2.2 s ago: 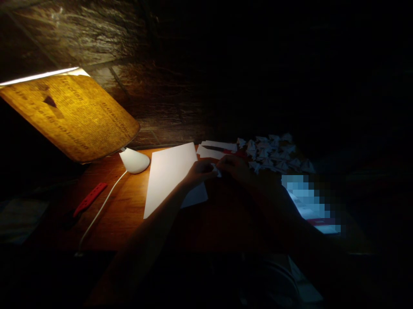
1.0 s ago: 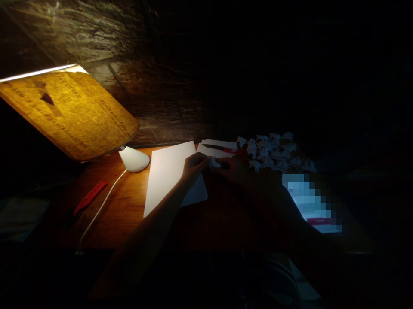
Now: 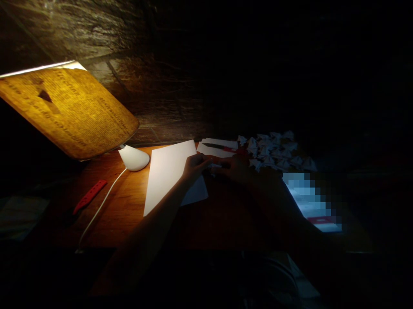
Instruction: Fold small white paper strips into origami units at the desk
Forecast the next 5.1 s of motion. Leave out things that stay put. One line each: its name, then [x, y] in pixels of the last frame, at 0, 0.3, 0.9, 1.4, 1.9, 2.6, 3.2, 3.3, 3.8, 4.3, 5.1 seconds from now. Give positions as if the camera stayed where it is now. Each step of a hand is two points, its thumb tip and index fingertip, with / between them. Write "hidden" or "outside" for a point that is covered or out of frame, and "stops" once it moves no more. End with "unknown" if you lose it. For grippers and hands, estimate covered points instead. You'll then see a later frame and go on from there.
left hand: [216, 159]/[208, 165] [217, 160]/[210, 165] [217, 167]/[212, 165] [215, 167]/[210, 166] [212, 169]/[211, 157] [211, 163]/[210, 162] [215, 172]/[217, 173] [214, 172]/[217, 173] [211, 171]/[215, 167] [215, 171]/[219, 169] [209, 170]/[216, 170]
right hand: [209, 170]/[212, 170] [212, 171]/[215, 171] [213, 172]/[217, 172] [213, 174]/[211, 171] [212, 176]/[214, 176] [221, 165]/[222, 162] [222, 170]/[219, 169] [223, 171]/[218, 170] [221, 174]/[215, 169] stops

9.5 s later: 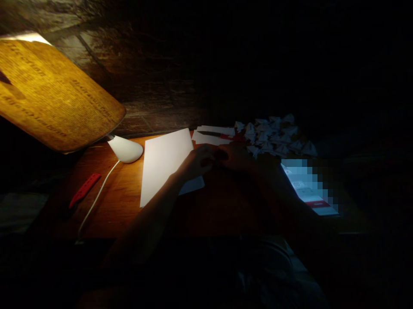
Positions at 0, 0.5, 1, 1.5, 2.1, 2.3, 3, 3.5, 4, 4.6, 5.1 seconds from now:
small folded white paper piece: hidden hidden hidden hidden hidden hidden [212, 162] [211, 161] [214, 158] [215, 148] [212, 148]
left hand: [211, 163]/[214, 162] [211, 163]/[215, 162] [212, 163]/[215, 162] [211, 163]/[214, 162] [211, 163]/[215, 162] [211, 164]/[215, 162] [212, 163]/[216, 163] [211, 162]/[213, 157] [211, 160]/[208, 147] [215, 152]/[206, 157] [210, 154]/[202, 157]
right hand: [216, 162]/[215, 158] [216, 162]/[215, 158] [217, 162]/[215, 157] [216, 162]/[216, 158] [218, 161]/[215, 159] [218, 162]/[215, 158] [219, 159]/[216, 154] [218, 159]/[213, 152] [219, 158]/[216, 152] [208, 152]/[213, 147] [210, 152]/[211, 148]

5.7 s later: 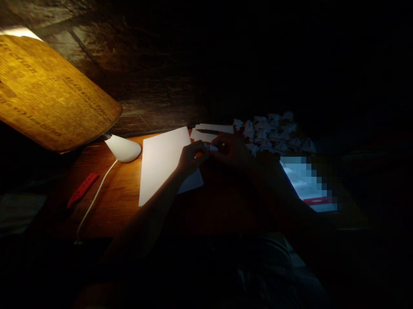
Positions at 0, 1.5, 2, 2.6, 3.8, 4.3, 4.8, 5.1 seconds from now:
left hand: [209, 154]/[203, 157] [209, 151]/[205, 155] [211, 149]/[206, 153] [210, 149]/[206, 153] [211, 147]/[208, 152] [211, 146]/[209, 150] stops
right hand: [210, 153]/[210, 148] [212, 153]/[212, 148] [208, 151]/[210, 147] [207, 147]/[209, 147] [211, 149]/[209, 145] [210, 146]/[207, 146] stops

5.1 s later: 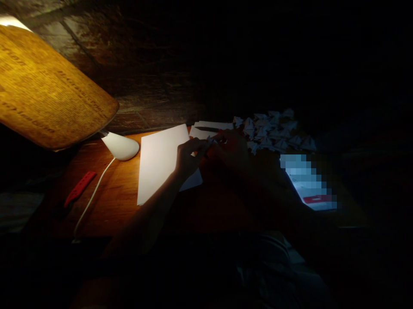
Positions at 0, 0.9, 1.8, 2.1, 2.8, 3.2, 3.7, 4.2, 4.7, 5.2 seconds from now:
left hand: [210, 146]/[211, 147] [209, 148]/[211, 151] [210, 150]/[211, 150] [209, 150]/[211, 151] [211, 149]/[208, 156] [211, 149]/[205, 156] [213, 150]/[208, 157] [213, 150]/[204, 158] [205, 142]/[202, 146] [208, 144]/[203, 151]
right hand: [211, 142]/[211, 144] [209, 145]/[211, 147] [208, 147]/[213, 145] [208, 147]/[214, 148] [208, 147]/[213, 149] [207, 145]/[214, 149] [207, 147]/[214, 150] [205, 148]/[212, 152] [203, 146]/[212, 152] [204, 147]/[215, 153]

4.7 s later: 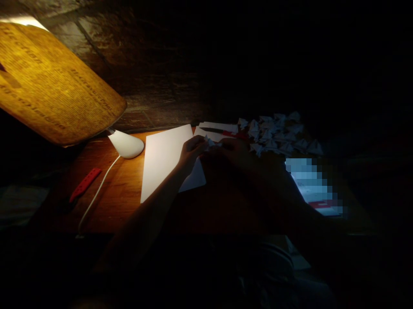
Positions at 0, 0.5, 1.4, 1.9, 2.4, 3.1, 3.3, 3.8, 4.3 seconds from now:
small folded white paper piece: [210, 143] [210, 147] [210, 151] [207, 152] [209, 151] [208, 153] [208, 152] [210, 152] [208, 147]

